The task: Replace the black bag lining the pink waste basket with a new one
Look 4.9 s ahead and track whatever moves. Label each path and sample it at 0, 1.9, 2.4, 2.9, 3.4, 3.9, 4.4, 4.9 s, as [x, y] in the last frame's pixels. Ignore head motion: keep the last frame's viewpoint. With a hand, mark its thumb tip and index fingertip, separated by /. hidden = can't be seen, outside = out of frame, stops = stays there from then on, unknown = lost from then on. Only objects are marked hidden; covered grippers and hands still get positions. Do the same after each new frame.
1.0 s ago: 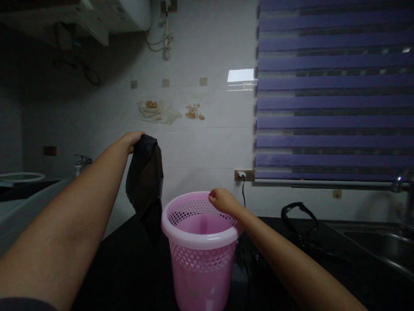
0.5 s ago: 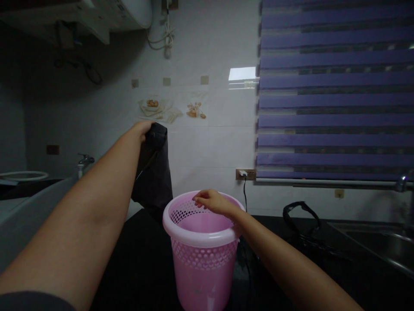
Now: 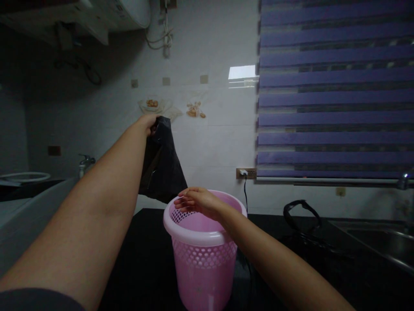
black plastic trash bag: [160, 164] [186, 171] [199, 176] [198, 187] [202, 206] [204, 212] stops
left hand: [164, 119]/[165, 118] [165, 146]/[164, 145] [165, 163]/[168, 160] [162, 187]/[168, 187] [157, 208]/[164, 206] [156, 222]/[160, 220] [156, 226]/[158, 229] [154, 238]/[157, 239]
right hand: [182, 195]/[179, 196] [229, 179]/[226, 174] [241, 189]/[236, 180] [250, 207]/[244, 193] [254, 225]/[251, 206] [255, 238]/[252, 216] [257, 242]/[254, 221] [259, 247]/[257, 229]

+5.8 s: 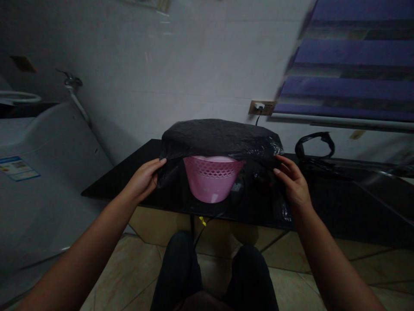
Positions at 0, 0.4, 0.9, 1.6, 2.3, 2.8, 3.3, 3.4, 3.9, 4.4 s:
black plastic trash bag: [220, 141] [219, 144] [219, 145] [220, 147] [221, 149] [208, 145] [208, 145] [208, 145] [198, 144] [190, 143]
left hand: [169, 161]/[169, 161] [170, 165]/[171, 163] [170, 166]/[172, 163] [169, 169]/[170, 169] [170, 173]/[171, 173] [169, 174]/[173, 176] [165, 174]/[167, 174] [161, 172]/[165, 171] [161, 157]/[165, 155] [157, 154]/[160, 156]
right hand: [272, 168]/[274, 157] [273, 170]/[274, 158] [275, 172]/[276, 160] [276, 174]/[285, 156] [280, 177]/[284, 161] [291, 166]/[292, 157] [228, 149]/[226, 142] [224, 149]/[222, 144] [221, 148]/[217, 148] [219, 148]/[216, 148]

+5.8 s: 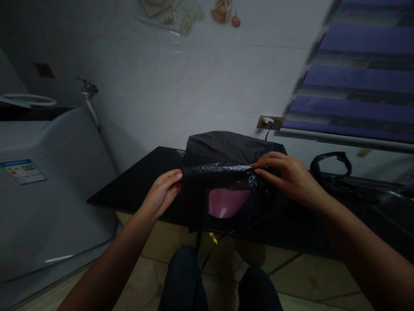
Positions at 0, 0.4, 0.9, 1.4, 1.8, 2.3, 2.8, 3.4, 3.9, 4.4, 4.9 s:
black plastic trash bag: [226, 166] [228, 167] [230, 168] [234, 170] [238, 172] [242, 174] [248, 177] [251, 181] [252, 182] [257, 183] [260, 185]
left hand: [184, 174]/[186, 174] [184, 175]/[185, 174] [184, 177]/[185, 174] [184, 178]/[184, 175] [183, 178]/[183, 176] [184, 180]/[183, 176] [183, 181]/[180, 177] [180, 182]/[177, 177] [177, 181]/[175, 177] stops
right hand: [255, 169]/[249, 168] [258, 170]/[251, 168] [262, 170]/[256, 169] [269, 171]/[264, 170] [276, 172]/[271, 172] [287, 175]/[282, 174] [301, 176]/[296, 175] [312, 179]/[311, 177] [319, 180]/[318, 178] [331, 181]/[330, 176] [341, 182]/[339, 177]

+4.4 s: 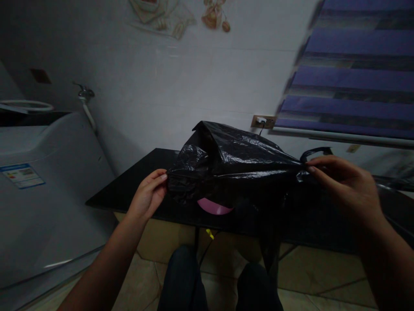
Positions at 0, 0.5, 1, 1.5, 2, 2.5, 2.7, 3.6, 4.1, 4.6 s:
black plastic trash bag: [239, 172] [241, 173] [243, 175] [245, 175] [246, 176] [246, 177] [246, 177] [244, 178] [243, 183] [240, 184]
right hand: [305, 168]/[306, 165] [314, 169]/[314, 165] [323, 171]/[324, 167] [326, 172]/[327, 168] [328, 175]/[331, 170] [327, 178]/[330, 173] [328, 178]/[331, 173] [327, 180]/[325, 174] [322, 179]/[320, 178] [295, 177]/[294, 175]

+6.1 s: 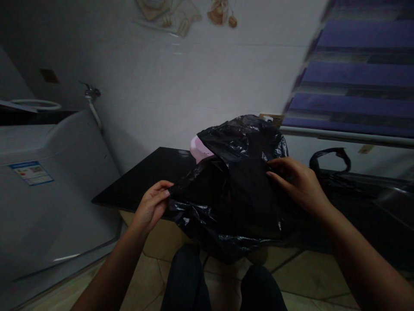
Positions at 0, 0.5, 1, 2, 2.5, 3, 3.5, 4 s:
black plastic trash bag: [234, 183] [234, 182] [240, 178] [238, 178] [239, 179] [243, 182] [246, 184] [249, 185]
left hand: [172, 191]/[169, 185] [167, 181]/[173, 180] [190, 171]/[191, 171] [201, 180]/[202, 178] [200, 183]/[198, 178] [201, 188]/[200, 180] [199, 190]/[191, 184] [196, 188]/[187, 180]
right hand: [266, 171]/[267, 165] [271, 168]/[269, 166] [276, 171]/[274, 169] [278, 174]/[276, 173] [284, 176]/[282, 175] [295, 181]/[294, 180] [308, 184]/[306, 183] [314, 185]/[313, 183]

